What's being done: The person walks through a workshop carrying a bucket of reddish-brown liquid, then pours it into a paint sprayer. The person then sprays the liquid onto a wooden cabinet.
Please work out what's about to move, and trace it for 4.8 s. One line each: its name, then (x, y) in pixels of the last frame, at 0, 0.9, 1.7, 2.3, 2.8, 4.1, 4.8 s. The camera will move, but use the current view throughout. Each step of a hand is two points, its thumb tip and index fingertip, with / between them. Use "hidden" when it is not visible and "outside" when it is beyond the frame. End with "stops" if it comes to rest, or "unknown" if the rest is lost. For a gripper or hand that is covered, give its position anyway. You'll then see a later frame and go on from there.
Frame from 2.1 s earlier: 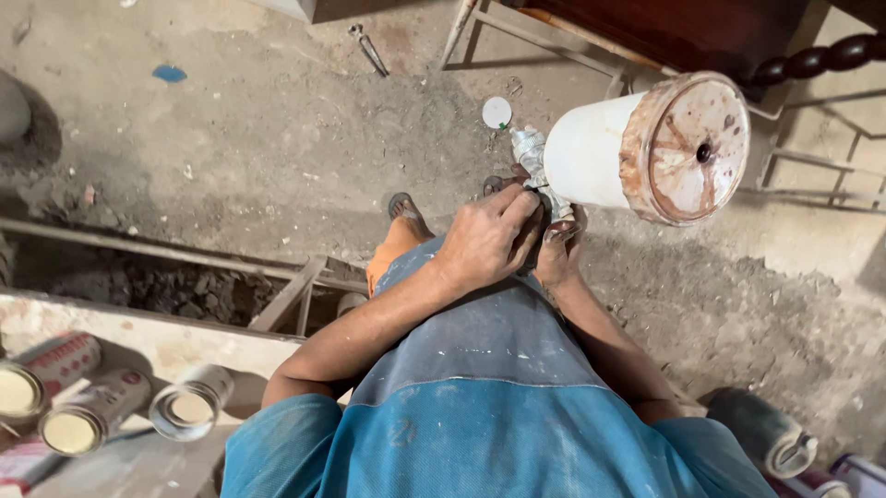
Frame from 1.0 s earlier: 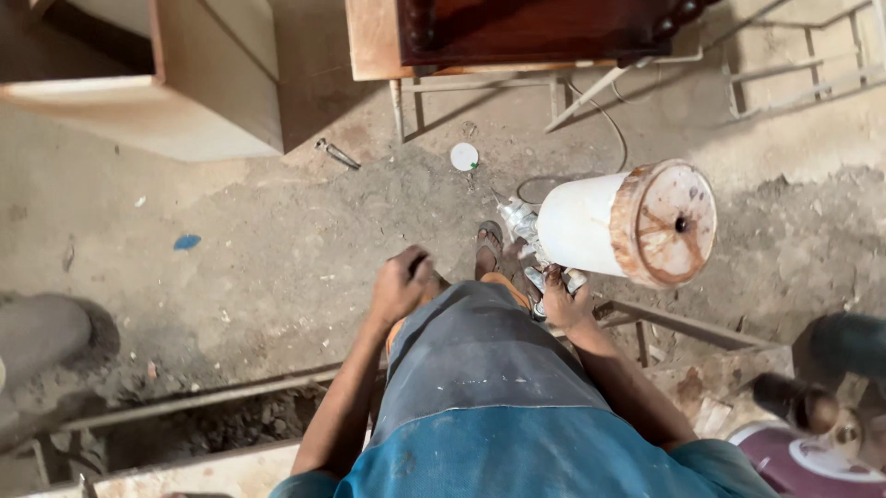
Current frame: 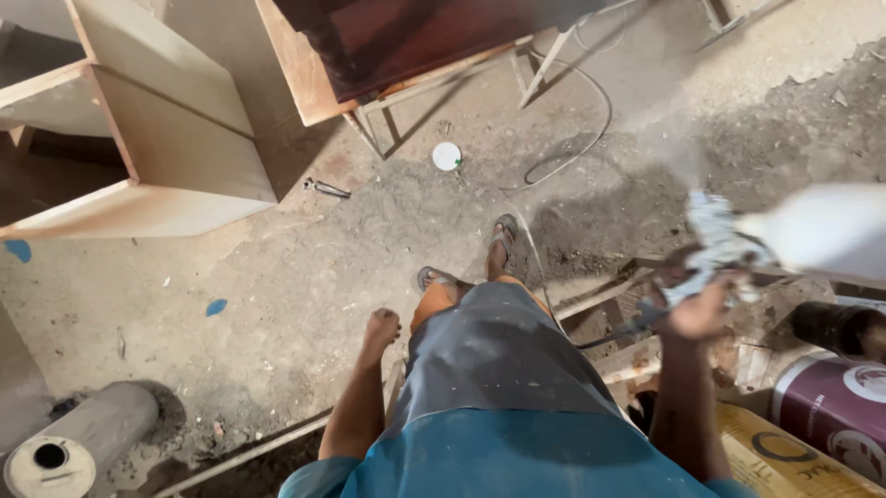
paint spray gun with white cup: (782, 238) (773, 143) (621, 106) (836, 232) (823, 208) (730, 157) (592, 121)
long thin air hose: (537, 263) (541, 229) (490, 231) (612, 196) (564, 196) (562, 187) (503, 222)
left hand: (403, 304)/(406, 308) (403, 319)/(410, 321) (406, 311)/(411, 312) (413, 265)/(416, 272) (432, 246)/(433, 252) (419, 257)/(422, 261) (346, 282)/(352, 289)
right hand: (744, 268)/(709, 264) (743, 183)/(696, 191) (585, 190)/(556, 156) outside/(867, 181) (843, 202)/(813, 192) (688, 194)/(689, 188) (581, 163)/(562, 174)

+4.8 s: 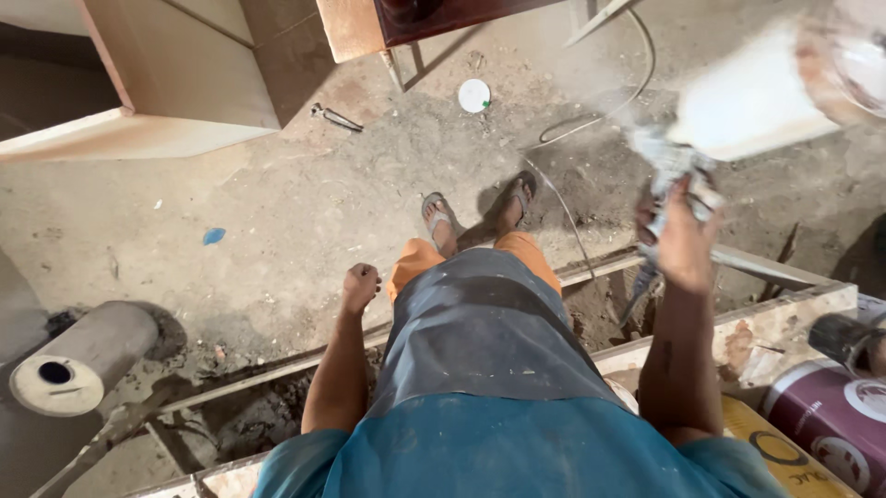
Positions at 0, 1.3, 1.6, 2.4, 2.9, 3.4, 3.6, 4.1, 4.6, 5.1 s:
paint spray gun with white cup: (706, 127) (815, 57) (643, 99) (766, 167) (673, 180) (628, 147) (682, 211) (815, 216) (829, 237) outside
long thin air hose: (570, 221) (598, 186) (549, 181) (540, 232) (479, 220) (524, 224) (489, 223) (594, 214) (585, 213) (637, 206)
left hand: (380, 254)/(385, 260) (388, 252)/(391, 256) (385, 257)/(389, 263) (376, 270)/(380, 274) (380, 274)/(386, 279) (380, 272)/(385, 277) (387, 263)/(390, 268) (400, 255)/(402, 258) (401, 252)/(404, 254) (424, 240)/(426, 243)
right hand: (678, 174)/(651, 181) (788, 66)/(809, 64) (618, 153)/(603, 161) (733, 186)/(758, 177) (617, 223)/(595, 203) (594, 197)/(567, 209) (611, 238)/(573, 239) (769, 240)/(728, 224) (775, 255)/(726, 256) outside/(850, 185)

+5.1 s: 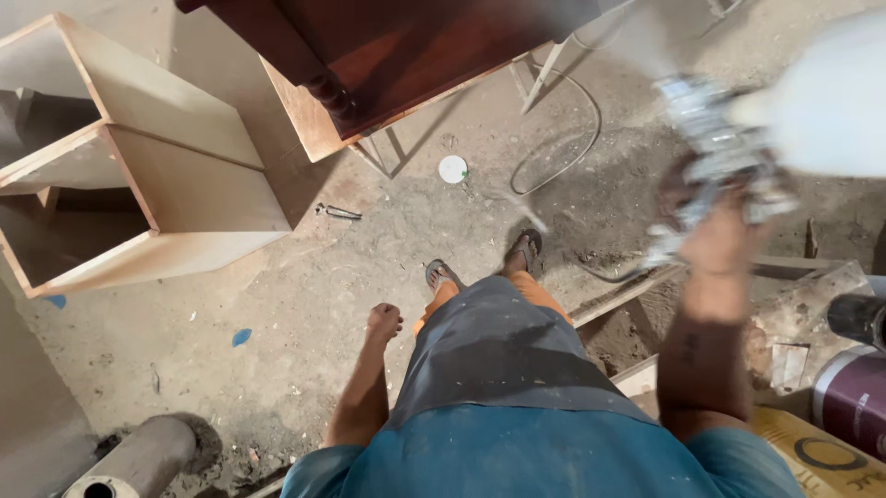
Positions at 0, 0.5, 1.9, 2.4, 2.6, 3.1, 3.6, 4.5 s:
paint spray gun with white cup: (778, 125) outside outside outside outside outside outside outside
long thin air hose: (537, 221) (648, 179) (650, 88) (737, 120) (748, 132) (750, 117) (774, 42) (781, 10)
left hand: (402, 299)/(406, 302) (448, 266)/(449, 272) (751, 85)/(725, 79) (731, 115)/(712, 112) (753, 119)/(736, 122) (758, 97)/(734, 110) (786, 11)/(751, 45) outside/(756, 16)
right hand: (753, 166)/(694, 163) outside outside outside outside outside outside outside

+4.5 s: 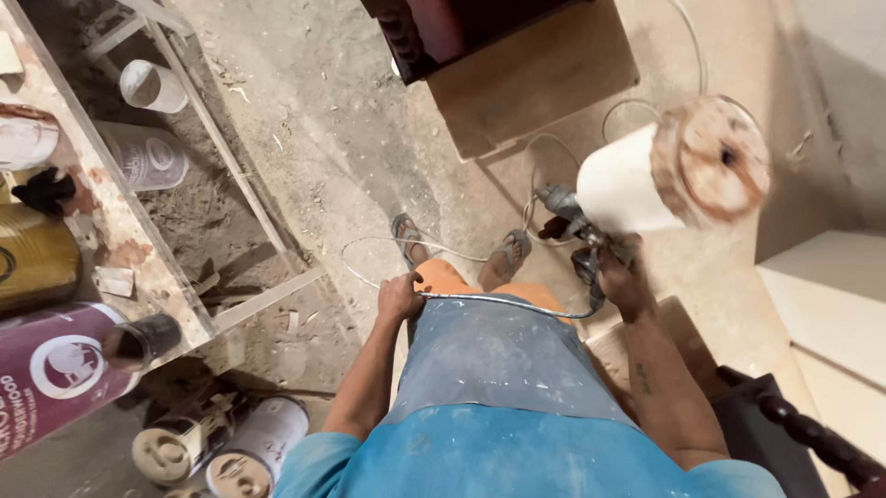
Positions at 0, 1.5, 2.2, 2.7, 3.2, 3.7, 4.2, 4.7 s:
paint spray gun with white cup: (612, 191) (843, 189) outside outside outside outside outside outside
long thin air hose: (421, 293) (438, 284) (482, 252) (523, 220) (528, 197) (575, 177) (653, 120) (707, 71)
left hand: (433, 291)/(423, 276) (438, 282)/(442, 262) (489, 251)/(486, 228) (526, 217)/(517, 199) (531, 189)/(517, 187) (586, 169)/(574, 171) (663, 110)/(641, 120) (712, 60)/(691, 71)
right hand: (581, 233)/(580, 250) (809, 227)/(774, 209) outside outside outside/(856, 73) outside outside outside

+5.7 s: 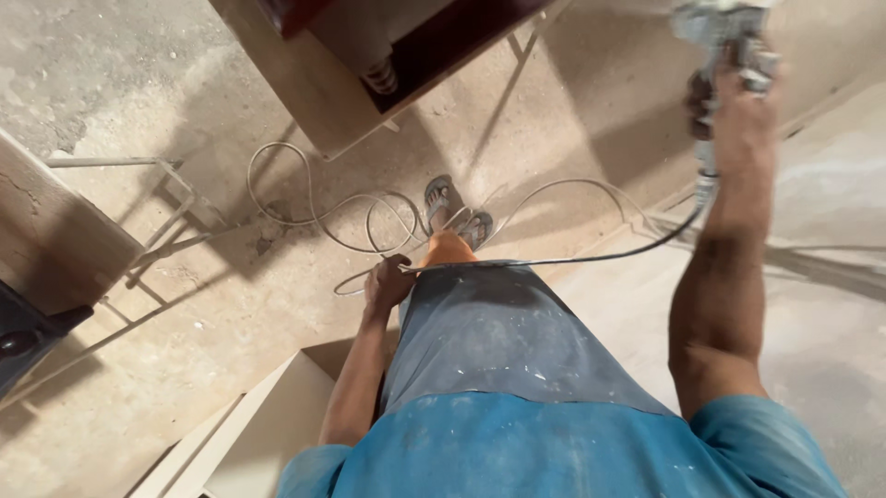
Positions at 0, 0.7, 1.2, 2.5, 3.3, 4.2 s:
paint spray gun with white cup: (727, 28) (683, 26) outside (691, 84) (773, 123) (786, 104)
long thin air hose: (410, 268) (417, 248) (469, 277) (448, 235) (485, 221) (485, 221)
left hand: (416, 269)/(410, 259) (418, 244)/(413, 230) (463, 279)/(456, 269) (465, 276)/(441, 256) (736, 165)/(727, 148) (734, 171)/(735, 154)
right hand: (728, 44)/(727, 59) (671, 85)/(658, 79) (721, 34)/(702, 47) (677, 132)/(654, 127) (732, 174)/(719, 149) (750, 173)/(718, 141)

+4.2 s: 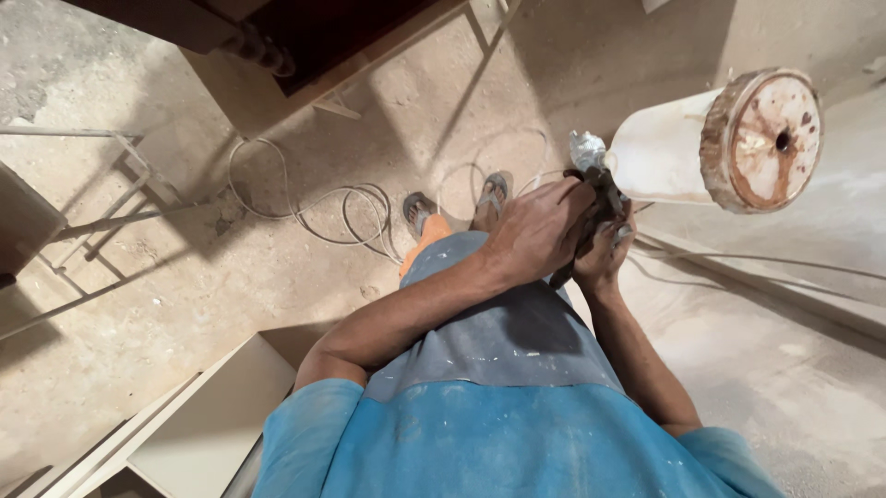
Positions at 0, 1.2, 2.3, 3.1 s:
paint spray gun with white cup: (641, 158) (643, 243) (825, 189) (812, 88)
long thin air hose: (363, 235) (356, 250) (350, 279) (351, 285)
left hand: (585, 220)/(585, 204) (385, 250)/(384, 249) (388, 271)/(390, 272) (397, 267)/(399, 265)
right hand: (611, 221)/(596, 183) (619, 278)/(589, 265) (835, 219)/(780, 215) (805, 165)/(752, 139)

